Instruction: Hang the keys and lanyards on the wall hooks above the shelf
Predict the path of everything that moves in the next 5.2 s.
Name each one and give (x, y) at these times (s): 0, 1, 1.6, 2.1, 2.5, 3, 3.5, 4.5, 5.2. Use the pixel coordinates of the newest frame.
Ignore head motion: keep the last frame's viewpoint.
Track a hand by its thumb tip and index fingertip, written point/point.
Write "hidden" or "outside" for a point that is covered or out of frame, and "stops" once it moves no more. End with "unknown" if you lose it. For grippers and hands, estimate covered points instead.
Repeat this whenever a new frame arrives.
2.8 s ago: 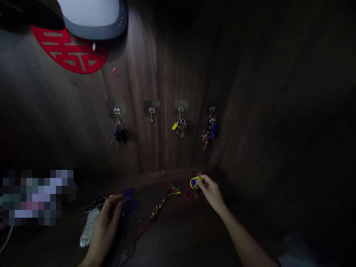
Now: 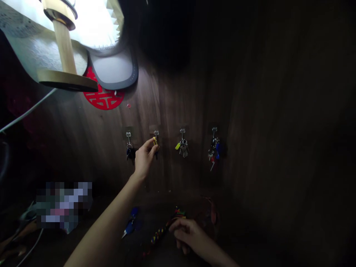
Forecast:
key on short red-orange loop: hidden hidden hidden (192, 224) (192, 224) (192, 225) (185, 220) (176, 220) (172, 215)
left hand: (157, 146)/(156, 139) (158, 165)/(151, 158) (164, 229)/(166, 215) (153, 229)/(156, 222) (148, 227)/(152, 220) (156, 229)/(160, 227) (166, 232)/(170, 230) (174, 207)/(173, 215) (171, 198)/(169, 204)
right hand: (171, 230)/(169, 233) (179, 241)/(172, 243) (177, 240)/(171, 244) (199, 210)/(195, 207) (209, 212)/(203, 208) (198, 221)/(195, 221) (190, 219)/(188, 223) (179, 231)/(173, 224) (182, 221)/(178, 219)

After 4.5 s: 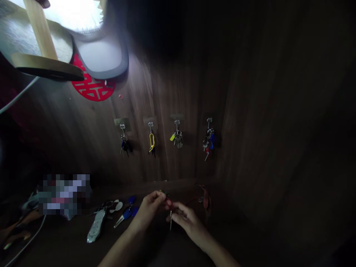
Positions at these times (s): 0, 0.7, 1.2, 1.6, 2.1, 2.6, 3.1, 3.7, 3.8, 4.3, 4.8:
key on short red-orange loop: (169, 205) (166, 201) (154, 152) (151, 136) (152, 139) stops
red cord with grey tag: (193, 202) (193, 202) (193, 202) (193, 202) (193, 202) (193, 202) (193, 202) (193, 202) (193, 202) (182, 206) (167, 214)
left hand: (167, 194)/(166, 201) (164, 186)/(163, 192) (158, 150)/(157, 153) (152, 130)/(151, 133) (152, 132)/(151, 134) (151, 146)/(150, 144) (157, 189)/(159, 188) (155, 210)/(159, 208) (155, 211)/(159, 209) (158, 214)/(163, 214) (166, 219)/(169, 219)
right hand: (171, 215)/(166, 209) (174, 206)/(171, 205) (175, 205)/(172, 205) (175, 204)/(173, 205) (175, 204)/(173, 205) (176, 204)/(173, 206) (178, 206)/(174, 208) (199, 199)/(192, 193) (199, 201)/(191, 194) (186, 203)/(184, 206) (171, 213)/(169, 215)

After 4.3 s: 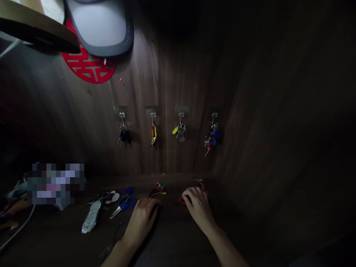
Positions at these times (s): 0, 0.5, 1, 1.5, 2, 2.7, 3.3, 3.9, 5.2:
red cord with grey tag: (182, 200) (168, 208) (165, 202) (169, 201) (165, 195) (165, 193) (167, 186) (166, 172) (152, 133)
left hand: (157, 207)/(163, 207) (166, 212)/(169, 212) (162, 197)/(163, 203) (165, 189)/(168, 182) (157, 185)/(155, 176) (156, 186)/(155, 177) (157, 181)/(157, 172) (162, 164)/(165, 159) (152, 140)/(151, 138)
right hand: (185, 197)/(183, 199) (171, 207)/(169, 209) (171, 219)/(164, 209) (171, 205)/(167, 207) (178, 202)/(169, 194) (172, 211)/(170, 193) (179, 196)/(173, 194) (176, 200)/(169, 193) (177, 199)/(169, 192)

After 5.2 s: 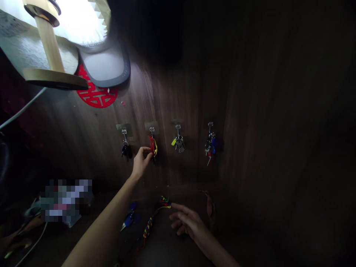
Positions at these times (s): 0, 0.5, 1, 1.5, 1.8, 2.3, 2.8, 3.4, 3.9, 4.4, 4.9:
salmon-brown fabric lanyard with key: (210, 205) (210, 205) (206, 195) (198, 197) (174, 204) (164, 219) (169, 211) (176, 207) (167, 200) (161, 197) (167, 198)
left hand: (152, 153)/(151, 151) (159, 190)/(160, 188) (156, 219)/(162, 220) (157, 225)/(165, 226) (158, 221)/(164, 217) (161, 219)/(164, 209) (163, 205)/(164, 203) (175, 199)/(176, 193) (159, 189)/(161, 186) (151, 186)/(151, 184) (155, 182)/(156, 182)
right hand: (178, 212)/(171, 206) (179, 210)/(175, 212) (203, 200)/(200, 194) (199, 205)/(195, 194) (182, 209)/(178, 200) (173, 221)/(167, 216) (175, 221)/(171, 210) (180, 211)/(173, 213) (178, 218)/(176, 217) (177, 217)/(174, 212) (178, 214)/(175, 210)

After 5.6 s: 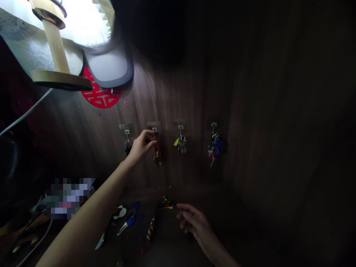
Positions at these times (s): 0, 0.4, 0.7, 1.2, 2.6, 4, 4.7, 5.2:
multicolored braided cord with keys: (151, 228) (151, 228) (151, 228) (151, 228) (151, 228) (164, 210) (157, 208) (160, 201)
left hand: (157, 142)/(155, 135) (154, 137)/(151, 123) (154, 142)/(152, 128) (152, 163)/(145, 146) (130, 222)/(136, 218) (131, 225)/(138, 211) (140, 224)/(144, 222) unknown
right hand: (183, 211)/(177, 207) (182, 211)/(177, 210) (182, 211)/(177, 212) (181, 212)/(177, 213) (171, 218)/(170, 222) (168, 211)/(161, 207) (160, 209)/(157, 204) (167, 193)/(162, 197)

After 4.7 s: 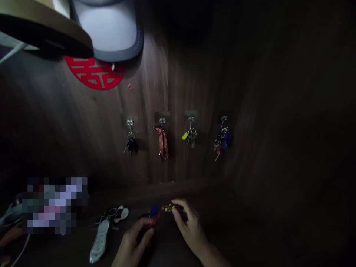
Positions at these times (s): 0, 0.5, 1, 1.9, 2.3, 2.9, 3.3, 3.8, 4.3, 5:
multicolored braided cord with keys: (169, 208) (176, 201) (193, 191) (175, 126) (170, 135) (170, 145) stops
keys with blue heads and fobs: (154, 213) (154, 213) (154, 213) (154, 213) (154, 213) (154, 213) (154, 213) (154, 213) (157, 219) (166, 225)
right hand: (174, 210)/(170, 204) (187, 193)/(178, 196) (197, 189)/(192, 188) (181, 127)/(180, 124) (176, 136)/(175, 134) (174, 159)/(173, 156) (177, 180)/(176, 175) (173, 201)/(172, 200) (170, 210)/(167, 211) (172, 209)/(168, 211)

